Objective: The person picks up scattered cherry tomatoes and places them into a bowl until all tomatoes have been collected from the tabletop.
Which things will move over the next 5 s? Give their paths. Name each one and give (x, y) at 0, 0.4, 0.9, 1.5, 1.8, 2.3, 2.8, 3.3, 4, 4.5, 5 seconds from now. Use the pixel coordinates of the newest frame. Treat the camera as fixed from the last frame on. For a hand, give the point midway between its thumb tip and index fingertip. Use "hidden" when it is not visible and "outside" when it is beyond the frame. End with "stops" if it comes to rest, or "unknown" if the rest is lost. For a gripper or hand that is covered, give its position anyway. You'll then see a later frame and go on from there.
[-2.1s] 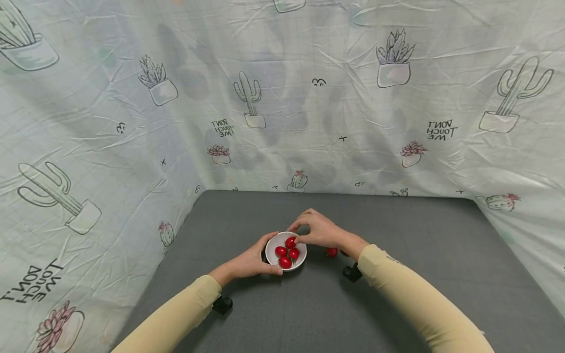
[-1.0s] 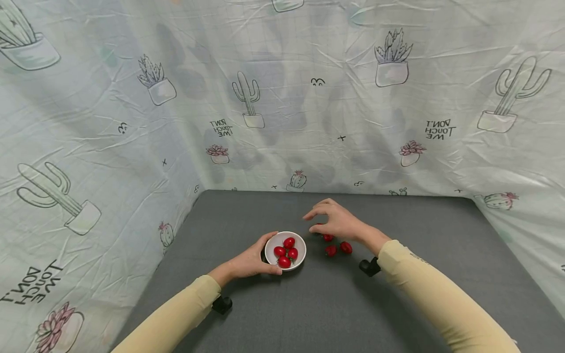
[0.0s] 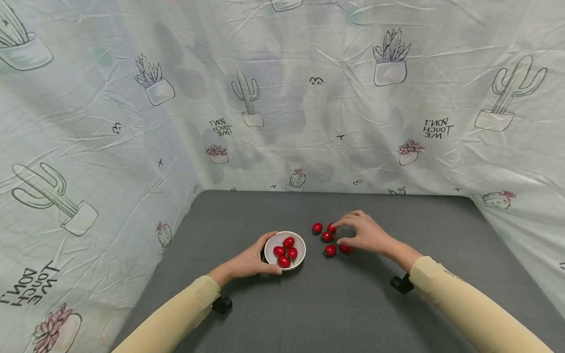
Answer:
red cherry tomato: (345, 248) (345, 248) (345, 248) (344, 245) (344, 247) (345, 246) (345, 246) (346, 237) (329, 225) (308, 226) (298, 234)
right hand: (333, 236) (340, 242) (345, 245) (343, 247) (343, 248) (343, 248) (343, 248) (343, 240) (326, 226) (306, 229) (295, 236)

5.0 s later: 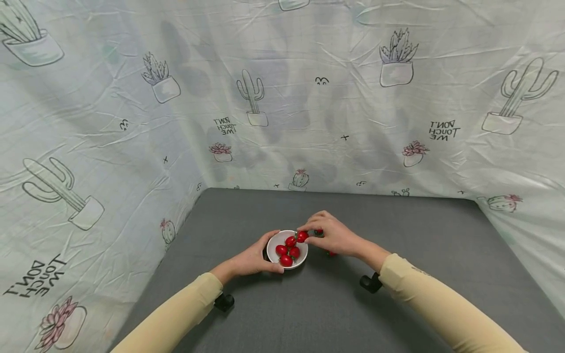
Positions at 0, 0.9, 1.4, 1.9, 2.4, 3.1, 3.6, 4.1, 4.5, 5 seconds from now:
red cherry tomato: (302, 236) (299, 251) (297, 259) stops
right hand: (299, 238) (296, 254) (299, 248) (312, 227) (325, 218) (331, 224) (331, 227) stops

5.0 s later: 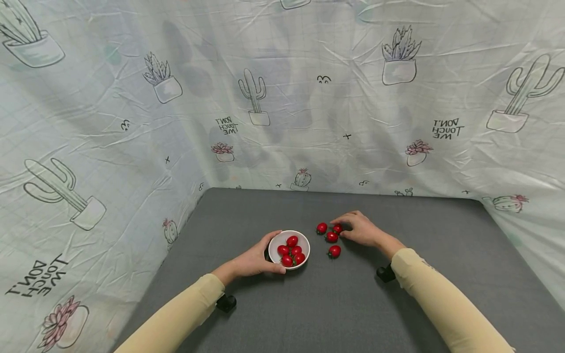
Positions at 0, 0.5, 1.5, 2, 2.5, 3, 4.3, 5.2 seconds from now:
red cherry tomato: (337, 228) (339, 229) (340, 228) (341, 224) (332, 220) (320, 221) (291, 240) (283, 251)
right hand: (334, 230) (336, 230) (337, 230) (337, 224) (328, 222) (315, 224) (286, 243) (279, 252)

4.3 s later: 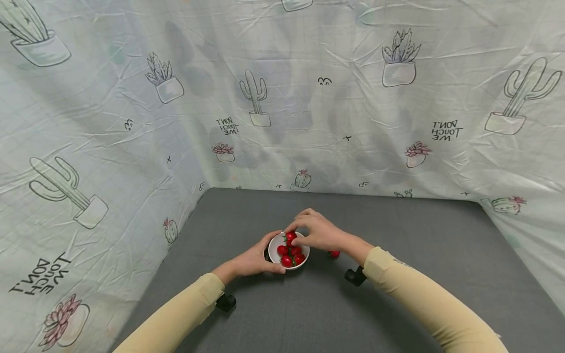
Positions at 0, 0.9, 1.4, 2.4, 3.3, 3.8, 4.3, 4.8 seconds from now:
red cherry tomato: (290, 237) (283, 249) (279, 253) stops
right hand: (286, 240) (278, 250) (284, 245) (307, 223) (319, 218) (320, 223) (319, 226) (318, 228)

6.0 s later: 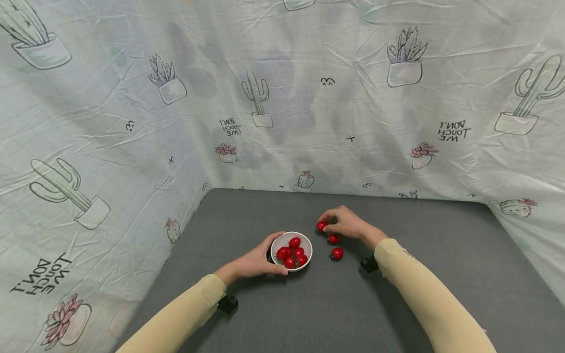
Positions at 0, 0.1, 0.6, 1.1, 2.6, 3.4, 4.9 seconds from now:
red cherry tomato: (321, 226) (321, 225) (322, 222) (320, 222) (304, 232) (300, 241) (305, 248)
right hand: (319, 227) (318, 226) (318, 224) (317, 224) (301, 234) (297, 243) (301, 236)

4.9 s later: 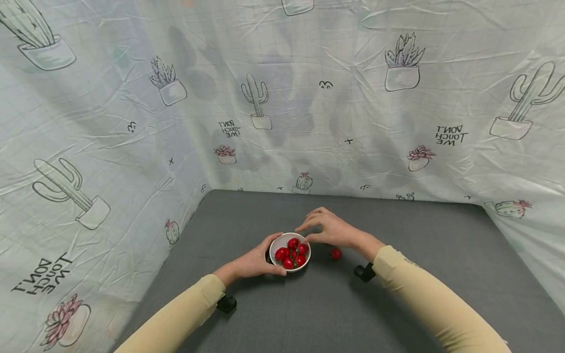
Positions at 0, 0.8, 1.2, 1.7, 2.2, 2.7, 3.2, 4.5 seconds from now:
right hand: (298, 238) (315, 229) (323, 228) (331, 231) (333, 235) (331, 238) stops

